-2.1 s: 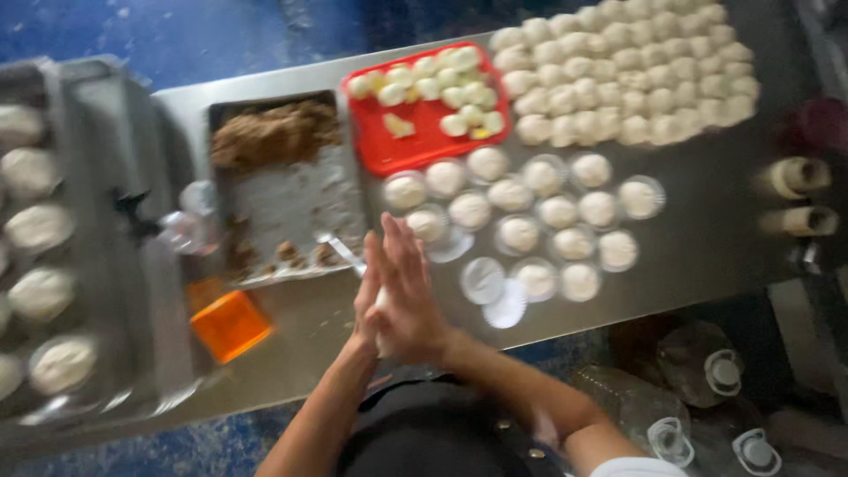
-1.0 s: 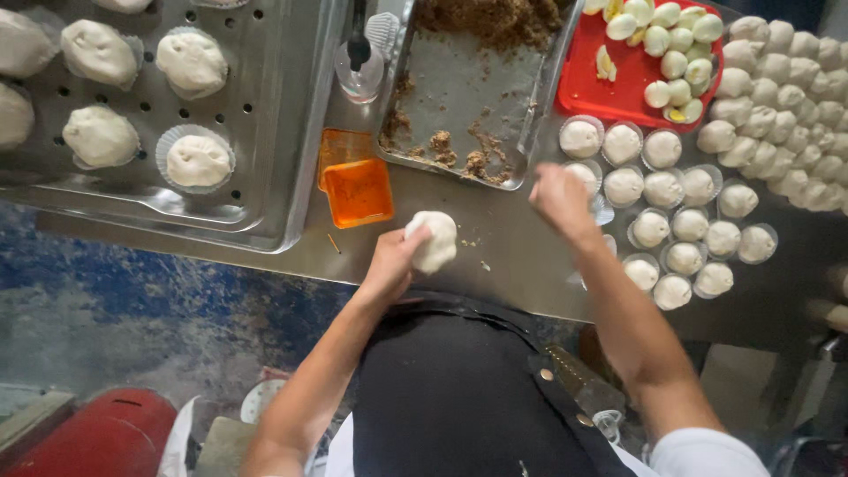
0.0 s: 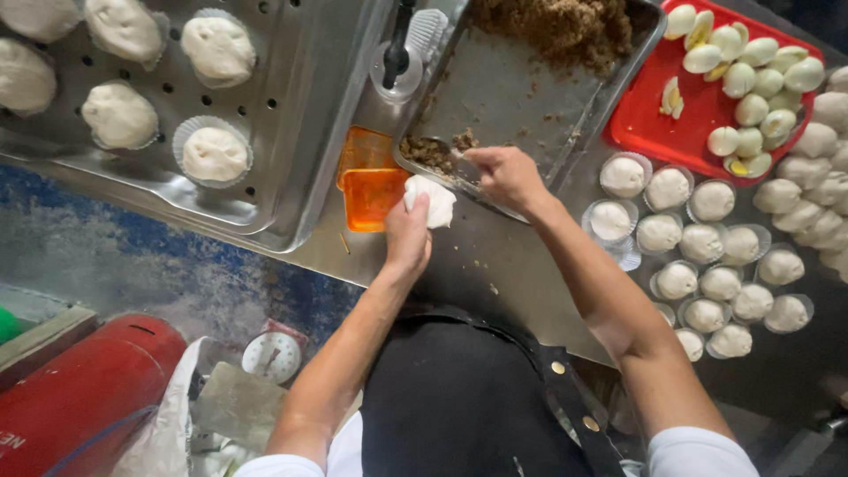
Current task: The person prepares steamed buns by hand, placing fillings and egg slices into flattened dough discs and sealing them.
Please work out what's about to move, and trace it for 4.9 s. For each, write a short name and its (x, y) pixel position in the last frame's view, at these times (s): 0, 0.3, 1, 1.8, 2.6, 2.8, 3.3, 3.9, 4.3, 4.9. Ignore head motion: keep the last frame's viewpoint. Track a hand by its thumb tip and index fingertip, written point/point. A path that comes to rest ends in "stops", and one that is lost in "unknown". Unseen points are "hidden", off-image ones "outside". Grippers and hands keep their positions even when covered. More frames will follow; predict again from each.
white dough bun: (431, 201) (431, 205) (428, 205) (390, 150) (440, 153) (455, 165) (456, 183) (521, 235) (561, 223) (623, 160)
metal spoon: (450, 152) (454, 162) (469, 176) (496, 117) (463, 166) (498, 184) (519, 183) (524, 174) stops
boiled egg slice: (669, 97) (669, 97) (669, 97) (669, 97) (669, 97) (669, 97) (669, 97) (669, 97) (648, 100) (621, 153)
portion of brown meat filling: (428, 151) (431, 158) (444, 168) (391, 155) (438, 156) (456, 165) (460, 184) (527, 229) (569, 219) (588, 199)
left hand: (424, 195)/(433, 185) (424, 198)/(435, 191) (421, 198)/(431, 192) (370, 133)/(389, 125) (415, 141)/(441, 134) (434, 146)/(454, 138) (463, 173)/(461, 156) (529, 232)/(532, 214) (573, 223)/(569, 205) (609, 137)/(628, 137)
right hand: (482, 165)/(467, 152) (480, 169)/(468, 162) (493, 185)/(482, 179) (514, 149)/(507, 131) (490, 203)/(481, 177) (512, 219)/(509, 193) (531, 225)/(530, 203) (660, 144)/(659, 139) (654, 100)/(664, 91) (630, 158)/(653, 144)

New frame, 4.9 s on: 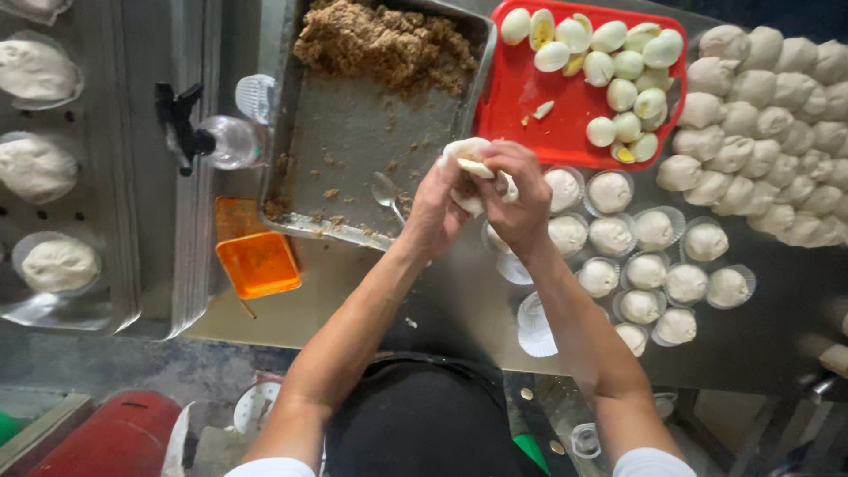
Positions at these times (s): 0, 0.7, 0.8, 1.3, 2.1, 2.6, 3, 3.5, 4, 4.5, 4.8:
white dough bun: (474, 175) (459, 181) (462, 181) (465, 196) (441, 204) (432, 253) (429, 295) (427, 310) (425, 333) (425, 317) (421, 324)
boiled egg slice: (474, 167) (460, 176) (463, 176) (472, 186) (451, 187) (442, 236) (435, 282) (435, 296) hidden hidden hidden
small egg white piece: (543, 110) (543, 110) (543, 110) (543, 110) (476, 211) (422, 255) hidden hidden hidden hidden hidden
portion of brown meat filling: (452, 221) (460, 190) (464, 192) (469, 204) (444, 211) (438, 263) (431, 307) (427, 320) hidden hidden hidden
left hand: (449, 158)/(477, 149) (461, 180)/(466, 153) (461, 184)/(471, 156) (461, 202)/(471, 169) (435, 207)/(445, 172) (430, 266)/(435, 221) (427, 305)/(438, 263) (431, 317)/(446, 281) (435, 330)/(449, 307) (424, 325)/(431, 263) (413, 314)/(428, 286)
right hand: (477, 173)/(488, 158) (485, 194)/(487, 177) (490, 192)/(495, 176) (552, 135)/(552, 118) (488, 216)/(492, 204) (460, 282)/(469, 263) (455, 312)/(462, 299) (454, 318)/(462, 308) (439, 343)/(445, 335) (442, 337)/(443, 319) (430, 349)/(440, 331)

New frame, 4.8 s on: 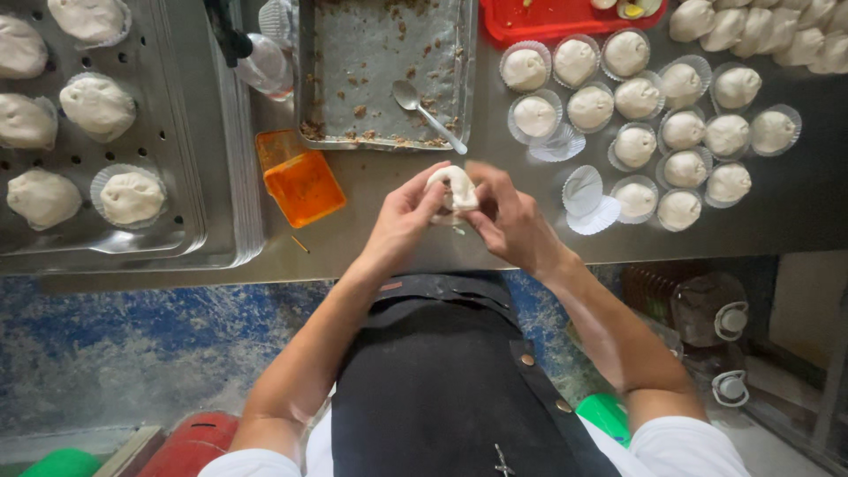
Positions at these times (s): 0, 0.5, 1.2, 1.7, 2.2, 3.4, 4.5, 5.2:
white dough bun: (452, 193) (457, 197) (430, 250) (477, 386) (518, 411) (567, 225) (763, 198) (753, 200)
white paper liner: hidden hidden hidden hidden hidden (601, 208) (748, 202) (735, 201)
left hand: (442, 188)/(452, 166) (442, 199)/(446, 165) (431, 271)/(421, 210) (486, 401)/(493, 348) (524, 410)/(546, 365) (540, 204)/(535, 192) (837, 357)/(847, 326) (732, 279)/(715, 255)
right hand: (466, 210)/(471, 186) (465, 209)/(468, 193) (463, 244)/(456, 222) (497, 368)/(498, 350) (516, 404)/(525, 393) (555, 242)/(570, 205) (734, 200)/(782, 186) (798, 141)/(822, 130)

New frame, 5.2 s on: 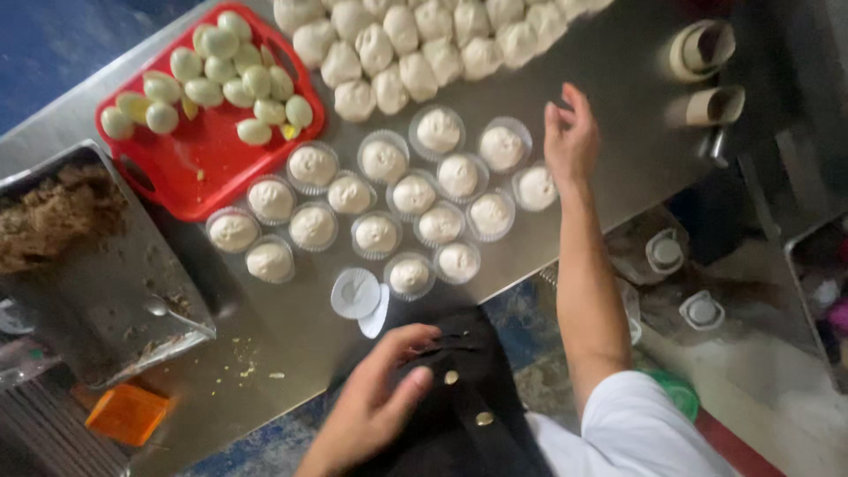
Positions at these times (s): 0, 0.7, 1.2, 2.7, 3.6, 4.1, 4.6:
metal spoon: (179, 317) (179, 317) (179, 317) (179, 317) (177, 319) (60, 190) (146, 275)
white dough bun: (354, 99) (354, 99) (380, 87) outside outside (108, 429) (107, 397)
left hand: (424, 388)/(430, 346) (445, 335)/(441, 298) (384, 87)/(354, 91) (284, 407)/(320, 308) (225, 438)/(243, 415) (219, 366)/(228, 352) (214, 348)/(222, 333)
right hand: (553, 115)/(570, 92) (561, 145)/(588, 120) (487, 118)/(477, 99) (303, 395)/(295, 326) (201, 325)/(208, 308) (81, 193)/(62, 186) (184, 273)/(160, 266)

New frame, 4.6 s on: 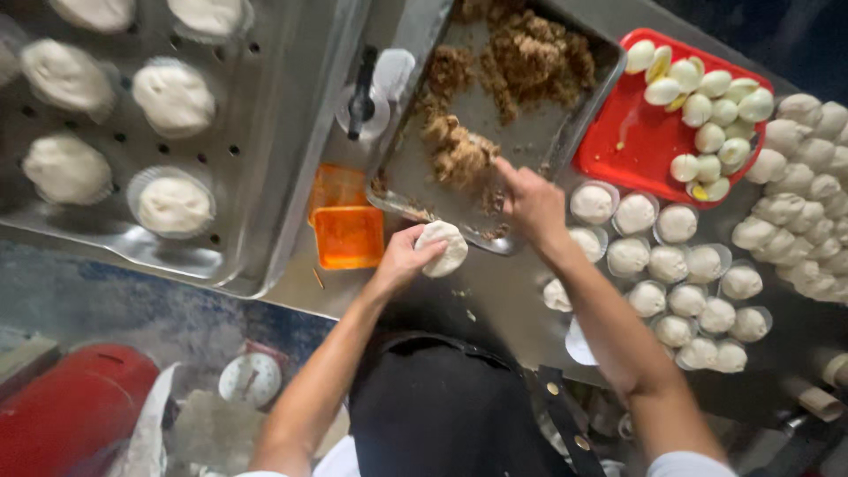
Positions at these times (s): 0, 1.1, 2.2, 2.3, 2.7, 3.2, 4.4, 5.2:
metal spoon: (488, 154) (497, 236) (486, 242) (492, 247) (487, 245) (518, 233) stops
white dough bun: (441, 248) (465, 257) (475, 244) (468, 235) (464, 249) (475, 258) (446, 326) (480, 360)
boiled egg slice: hidden hidden hidden hidden hidden hidden (489, 299) (484, 322)
portion of brown meat filling: (464, 156) (478, 220) (465, 229) (457, 218) (452, 231) (448, 249) (432, 304) (463, 325)
left hand: (445, 249)/(448, 239) (443, 231)/(460, 226) (444, 217)/(463, 210) (440, 206)/(460, 201) (458, 231)/(454, 214) (441, 230)/(448, 222) (434, 287)/(436, 279) (467, 306)/(479, 291)
right hand: (511, 183)/(501, 158) (517, 259)/(508, 238) (508, 272)/(502, 247) (511, 283)/(506, 255) (508, 288)/(508, 262) (621, 202)/(626, 199) (484, 305)/(496, 289) (494, 334)/(501, 318)

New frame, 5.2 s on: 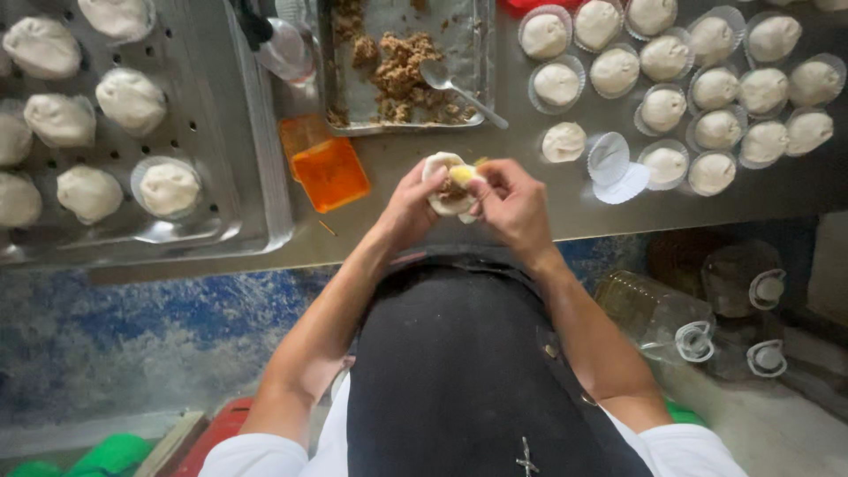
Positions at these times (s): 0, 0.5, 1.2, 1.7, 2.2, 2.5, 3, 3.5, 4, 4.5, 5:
white dough bun: (449, 186) (429, 191) (434, 178) (466, 197) (465, 207) (460, 199) (465, 178) (475, 165) (469, 163) (487, 185) (486, 165)
boiled egg slice: (462, 174) (433, 190) (433, 182) (456, 193) (462, 197) (465, 199) hidden hidden hidden hidden hidden
portion of brown meat filling: (452, 193) (432, 199) (437, 170) hidden hidden hidden hidden hidden hidden hidden hidden
left hand: (442, 169)/(454, 157) (436, 192)/(442, 172) (438, 185)/(436, 151) (469, 201)/(482, 170) (462, 211)/(474, 183) (455, 201)/(449, 142) (462, 184)/(469, 149) (452, 161)/(466, 144) (485, 196)/(467, 123) (489, 197)/(500, 153) (476, 167)/(488, 136)
right hand: (475, 179)/(479, 164) (461, 202)/(456, 182) (466, 190)/(471, 170) (489, 202)/(495, 187) (475, 214)/(473, 192) (481, 206)/(477, 188) (470, 195)/(478, 178) (479, 181)/(491, 157) (498, 175)/(494, 152) (502, 195)/(505, 169) (507, 177)/(516, 154)

